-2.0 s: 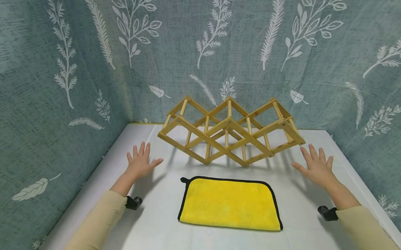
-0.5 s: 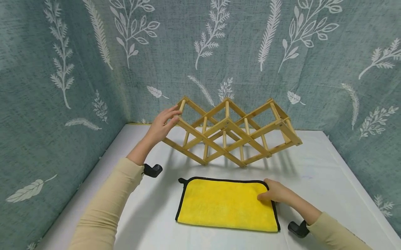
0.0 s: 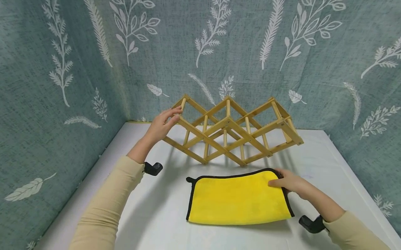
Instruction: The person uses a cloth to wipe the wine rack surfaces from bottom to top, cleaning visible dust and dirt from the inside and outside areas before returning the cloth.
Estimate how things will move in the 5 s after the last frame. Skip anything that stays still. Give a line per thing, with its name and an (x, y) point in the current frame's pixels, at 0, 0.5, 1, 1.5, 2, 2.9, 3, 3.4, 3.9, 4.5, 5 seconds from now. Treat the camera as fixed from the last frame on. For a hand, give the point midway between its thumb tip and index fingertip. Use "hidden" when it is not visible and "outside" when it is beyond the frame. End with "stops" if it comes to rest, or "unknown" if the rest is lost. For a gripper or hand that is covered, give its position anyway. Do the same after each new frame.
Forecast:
yellow cloth with black trim: (239, 199) (242, 200) (244, 201) (241, 199) (240, 199) (242, 137) (240, 134) (230, 137) (226, 144) (259, 166) (243, 161)

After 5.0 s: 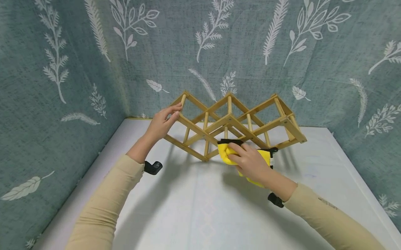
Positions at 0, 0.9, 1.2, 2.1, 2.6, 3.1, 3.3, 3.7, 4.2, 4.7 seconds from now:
yellow cloth with black trim: (246, 160) (232, 156) (251, 166) (260, 148) (271, 146) (294, 143) (311, 160) (299, 179) (232, 158) (257, 173)
right hand: (225, 159) (214, 160) (231, 169) (245, 149) (263, 147) (286, 143) (297, 154) (280, 169) (221, 157) (234, 171)

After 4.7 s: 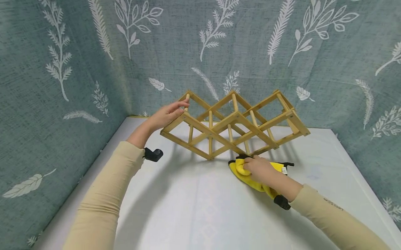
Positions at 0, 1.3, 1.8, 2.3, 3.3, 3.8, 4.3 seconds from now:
yellow cloth with black trim: (259, 174) (213, 165) (212, 139) (259, 173) (290, 167) (293, 176) (274, 152)
left hand: (182, 108) (171, 113) unknown
right hand: (236, 172) (201, 162) (205, 138) (243, 167) (276, 160) (280, 158) (268, 142)

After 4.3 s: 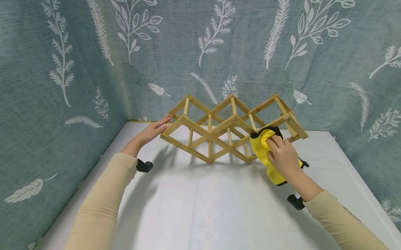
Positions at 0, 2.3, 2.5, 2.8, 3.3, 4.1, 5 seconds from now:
yellow cloth with black trim: (272, 154) (197, 155) (187, 135) (200, 177) (250, 173) hidden hidden
right hand: (266, 144) (190, 151) (183, 139) (185, 170) (235, 169) unknown

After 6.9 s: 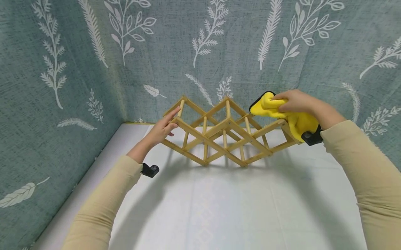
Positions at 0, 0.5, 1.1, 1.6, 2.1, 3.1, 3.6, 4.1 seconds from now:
yellow cloth with black trim: (287, 114) (302, 115) (293, 116) (304, 117) (310, 133) (313, 139) (315, 142) (323, 115)
right hand: (269, 105) (283, 101) (275, 105) (289, 102) (297, 116) unknown

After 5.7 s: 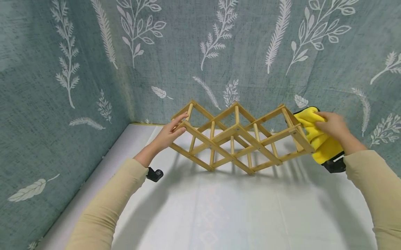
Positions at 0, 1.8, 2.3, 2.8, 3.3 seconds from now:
yellow cloth with black trim: (318, 135) (275, 168) (268, 185) (271, 189) (271, 187)
wooden lattice wine rack: (236, 138) (223, 155) (226, 154) (227, 152) (229, 151)
left hand: (182, 121) (195, 149) (201, 153) (204, 146) (205, 144)
right hand: (311, 115) (264, 150) (252, 166) (255, 169) (255, 168)

